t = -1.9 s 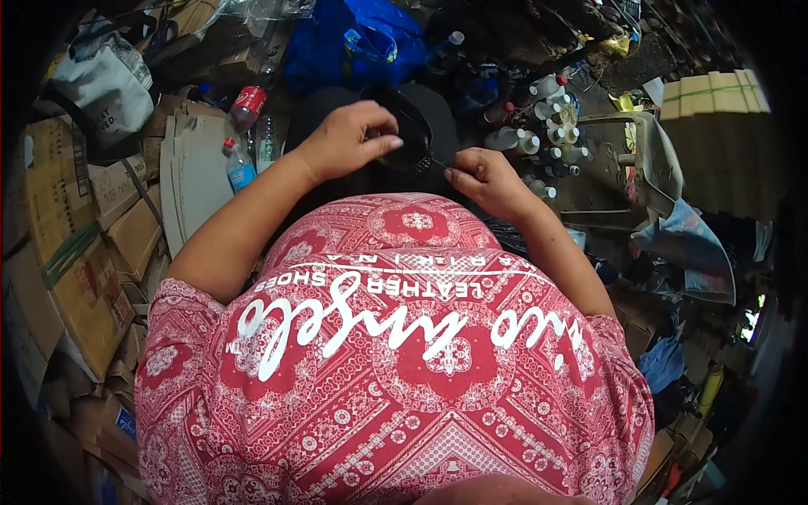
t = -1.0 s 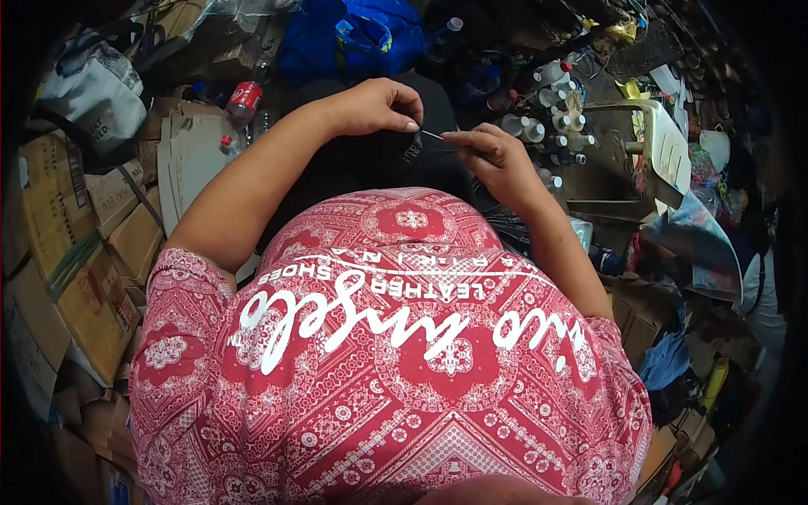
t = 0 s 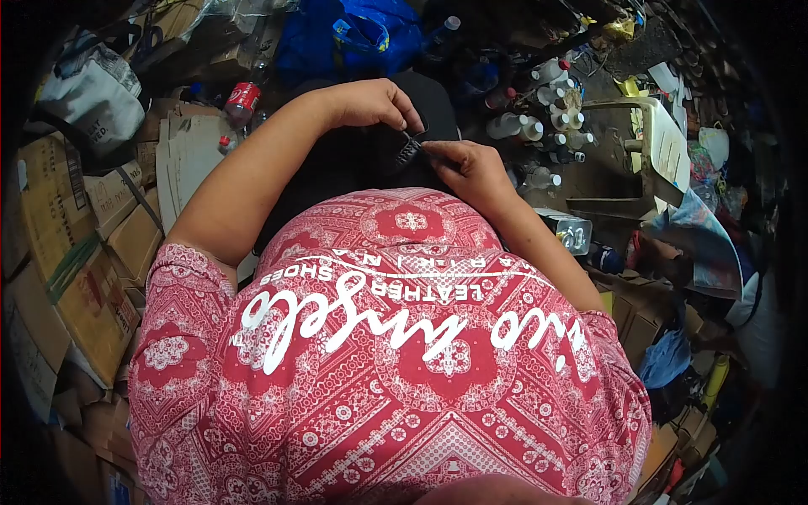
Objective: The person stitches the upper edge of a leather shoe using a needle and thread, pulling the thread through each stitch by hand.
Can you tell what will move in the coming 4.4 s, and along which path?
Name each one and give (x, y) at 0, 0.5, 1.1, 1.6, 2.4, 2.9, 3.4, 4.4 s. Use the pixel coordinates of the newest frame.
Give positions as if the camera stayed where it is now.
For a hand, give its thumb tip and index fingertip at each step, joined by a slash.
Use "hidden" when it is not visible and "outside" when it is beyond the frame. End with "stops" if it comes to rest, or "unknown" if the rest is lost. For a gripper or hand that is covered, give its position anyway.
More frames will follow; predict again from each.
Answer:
black leather shoe upper: (390, 136) (391, 136) (395, 135) (393, 139) (394, 138) (400, 129) (397, 125) (401, 119)
metal sewing needle: (414, 140) (414, 139) (420, 140) (417, 140) (421, 137) (397, 149) hidden hidden
dark sewing thread: hidden hidden hidden hidden hidden (415, 137) (375, 105) (214, 56)
left hand: (397, 131)/(417, 130) (405, 130)/(419, 131) (411, 134)/(421, 132) (410, 134)/(422, 130) (408, 138)/(421, 132) (384, 156)/(386, 143) (231, 63)/(281, 56) unknown
right hand: (437, 165)/(428, 147) (439, 155)/(429, 142) (443, 163)/(430, 148) (438, 156)/(427, 144) (439, 149)/(428, 141) (441, 152)/(432, 141) (452, 154)/(437, 141) (456, 159)/(439, 143)

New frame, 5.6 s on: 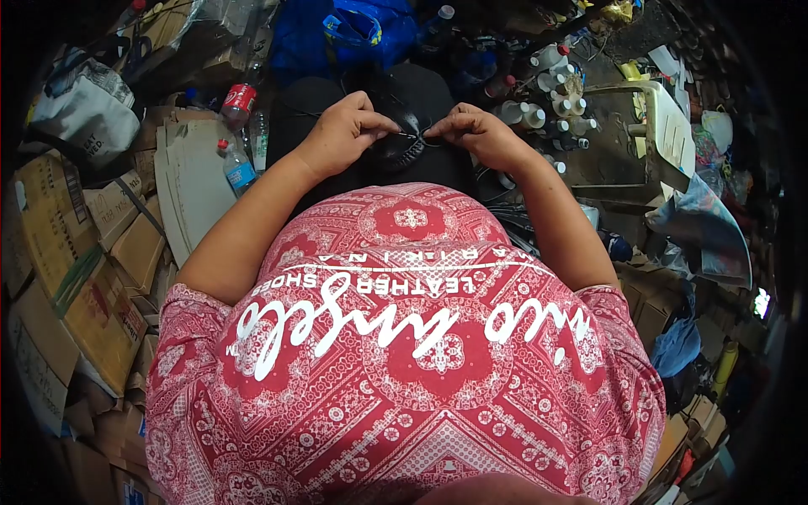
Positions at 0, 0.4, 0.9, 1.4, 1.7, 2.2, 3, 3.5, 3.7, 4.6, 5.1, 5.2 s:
black leather shoe upper: (396, 124) (395, 124) (394, 121) (391, 128) (395, 124) (392, 114) (390, 104) (385, 112) stops
metal sewing needle: (408, 135) (410, 137) (404, 137) (412, 136) (419, 137) (440, 134) (450, 136) hidden hidden (445, 151) (435, 136) (433, 133)
dark sewing thread: (300, 112) (298, 111) (303, 112) (311, 115) (423, 141) (441, 146) (466, 140) (414, 131) (389, 130) (348, 129) (356, 129) (348, 129)
left hand: (382, 136)/(395, 130) (387, 140)/(400, 135) (382, 146)/(398, 132) (399, 141)/(404, 130) (398, 136)/(398, 131) (397, 134)/(401, 128) (430, 139)/(407, 131) (388, 135)/(392, 129) (307, 135)/(315, 131) (238, 153)/(225, 146) (143, 144)/(136, 137) (235, 120)/(238, 91)
right hand: (449, 140)/(429, 135) (447, 145)/(426, 136) (439, 151)/(425, 135) (424, 145)/(420, 136) (433, 141)/(434, 136) (467, 153)/(469, 151) (483, 119)/(485, 114) (442, 138)/(435, 134) (470, 143)/(460, 139) (470, 150)/(464, 147) (589, 189)/(588, 178) (557, 171)/(546, 152)

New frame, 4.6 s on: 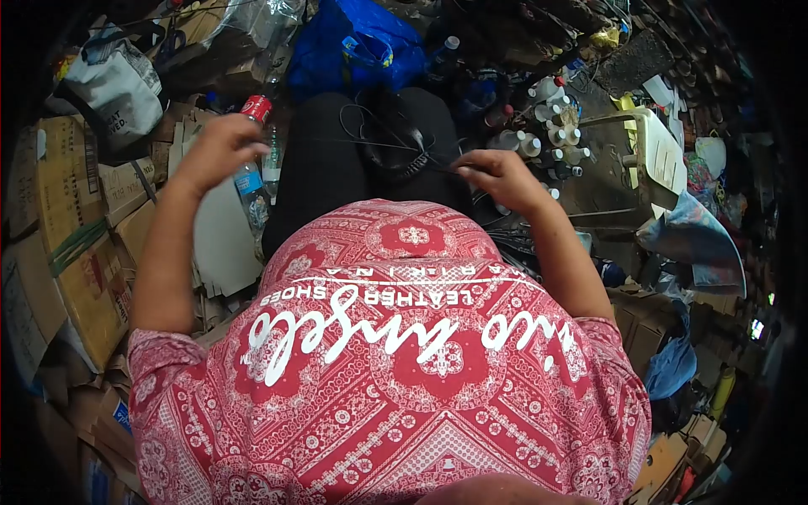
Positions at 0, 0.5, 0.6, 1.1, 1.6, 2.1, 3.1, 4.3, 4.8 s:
metal sewing needle: (446, 168) (437, 154) (435, 151) (427, 138) (421, 150) (423, 153) (413, 152) hidden hidden
dark sewing thread: (360, 139) (365, 143) (358, 142) hidden hidden hidden hidden (463, 123) (425, 158)
left hand: (256, 150)/(245, 142) (164, 130)/(158, 123) (257, 119)/(264, 93) (412, 141)/(416, 127) (410, 148)/(410, 143) (413, 148)/(414, 144) (396, 151)/(412, 140) (314, 116)/(318, 114) (341, 87)/(333, 113)
right hand: (469, 168)/(464, 165) (581, 215)/(580, 204) (549, 195)/(540, 177) (446, 141)/(439, 134) (435, 157)/(429, 147) (430, 160)/(427, 150) (430, 158)/(420, 154) (496, 93)/(472, 103) (488, 111)/(489, 148)

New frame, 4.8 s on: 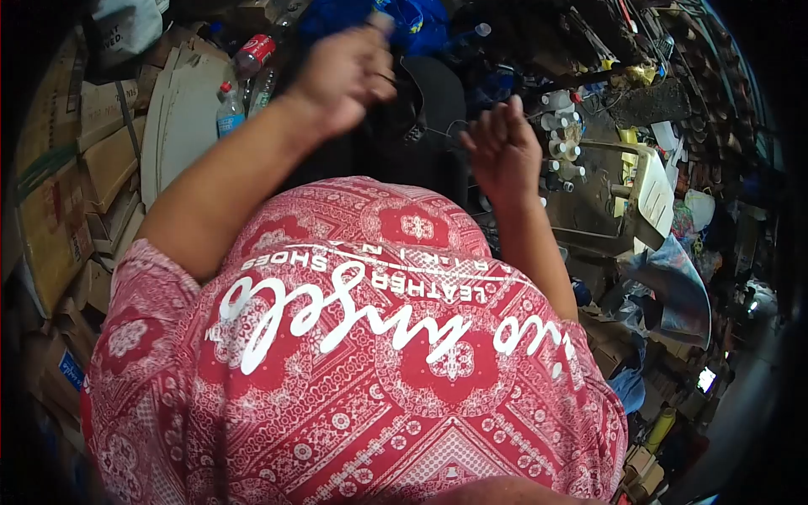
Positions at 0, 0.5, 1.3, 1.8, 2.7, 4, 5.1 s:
black leather shoe upper: (394, 111) (394, 111) (394, 101) (409, 75) (433, 99) (422, 106) (411, 105)
metal sewing needle: hidden hidden hidden hidden hidden (447, 150) (443, 130)
dark sewing thread: (442, 131) (442, 130) (313, 141) (313, 141) hidden hidden (320, 145)
left hand: (372, 33)/(355, 58) (240, 112)/(252, 83) (357, 63)/(350, 46) (346, 36)/(339, 20) (382, 106)/(381, 107) (445, 133)/(444, 118) (434, 118)/(440, 117)
right hand: (517, 102)/(508, 140) (518, 154)/(506, 157) (415, 136)/(419, 113) (433, 126)/(434, 126) (448, 152)/(462, 154) (455, 168)/(469, 174) (465, 150)/(457, 136)

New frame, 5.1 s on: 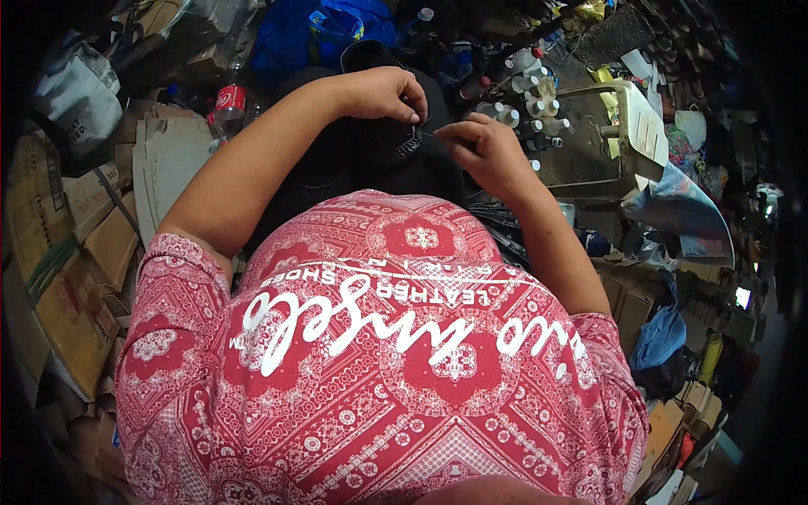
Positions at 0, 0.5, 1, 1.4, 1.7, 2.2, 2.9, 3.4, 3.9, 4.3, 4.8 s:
black leather shoe upper: (389, 119) (387, 121) (387, 122) (384, 123) (383, 122) (389, 108) (392, 107) (392, 105) (395, 106) (394, 102) (394, 98)
metal sewing needle: (427, 134) (420, 136) (420, 130) (419, 129) (414, 129) (388, 142) (407, 131) (409, 132) (403, 134) (407, 130) (418, 141)
dark sewing thread: (316, 184) (316, 185) (314, 185) (313, 185) (314, 186) (293, 106) (297, 104) (296, 105) (296, 108) (294, 109) (302, 115)
left hand: (415, 124)/(420, 122) (414, 124)/(419, 122) (407, 126)/(418, 122) (402, 129)/(420, 123) (400, 121)/(417, 112) (362, 143)/(380, 135) (381, 127)/(395, 125) (388, 127)/(400, 126) (387, 142)/(393, 128) (386, 128)/(397, 119) (402, 139)/(404, 129)
right hand: (454, 147)/(442, 136) (437, 155)/(432, 142) (441, 142)/(432, 134) (441, 138)/(429, 133) (428, 140)/(424, 132) (441, 154)/(428, 139) (447, 141)/(427, 134) (444, 145)/(425, 134) (438, 151)/(426, 135) (438, 145)/(425, 131) (429, 146)/(425, 138)

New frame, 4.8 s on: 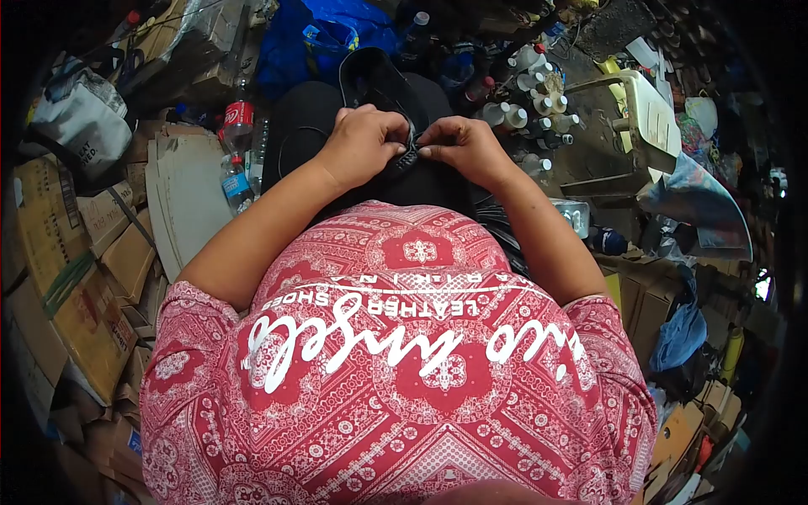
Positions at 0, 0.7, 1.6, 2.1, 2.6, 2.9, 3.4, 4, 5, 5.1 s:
black leather shoe upper: (383, 107) (384, 108) (371, 113) (378, 110) (375, 109) (380, 113) (359, 113) (359, 113) (374, 126) (371, 127)
metal sewing needle: (414, 148) (438, 144) hidden hidden hidden hidden hidden hidden (411, 135) (408, 139)
dark sewing thread: (298, 130) (435, 156) (414, 143) (426, 148) (402, 132) (363, 153) (399, 150) (422, 136) hidden hidden
left hand: (397, 147)/(399, 137) (390, 140)/(395, 134) (347, 145)/(356, 142) (376, 145)/(381, 142) (379, 152)/(386, 148) (319, 165)/(331, 158) (286, 146)/(303, 149) (146, 190)/(142, 173) (394, 136)/(397, 128) (394, 136)/(398, 126)
right hand: (426, 152)/(421, 144) (455, 165)/(458, 160) (463, 149)/(458, 146) (602, 73)/(588, 71) (401, 137)/(416, 126) (405, 139)/(416, 128) (522, 93)/(473, 82) (601, 192)/(604, 187) (426, 140)/(420, 131) (421, 144)/(417, 135)

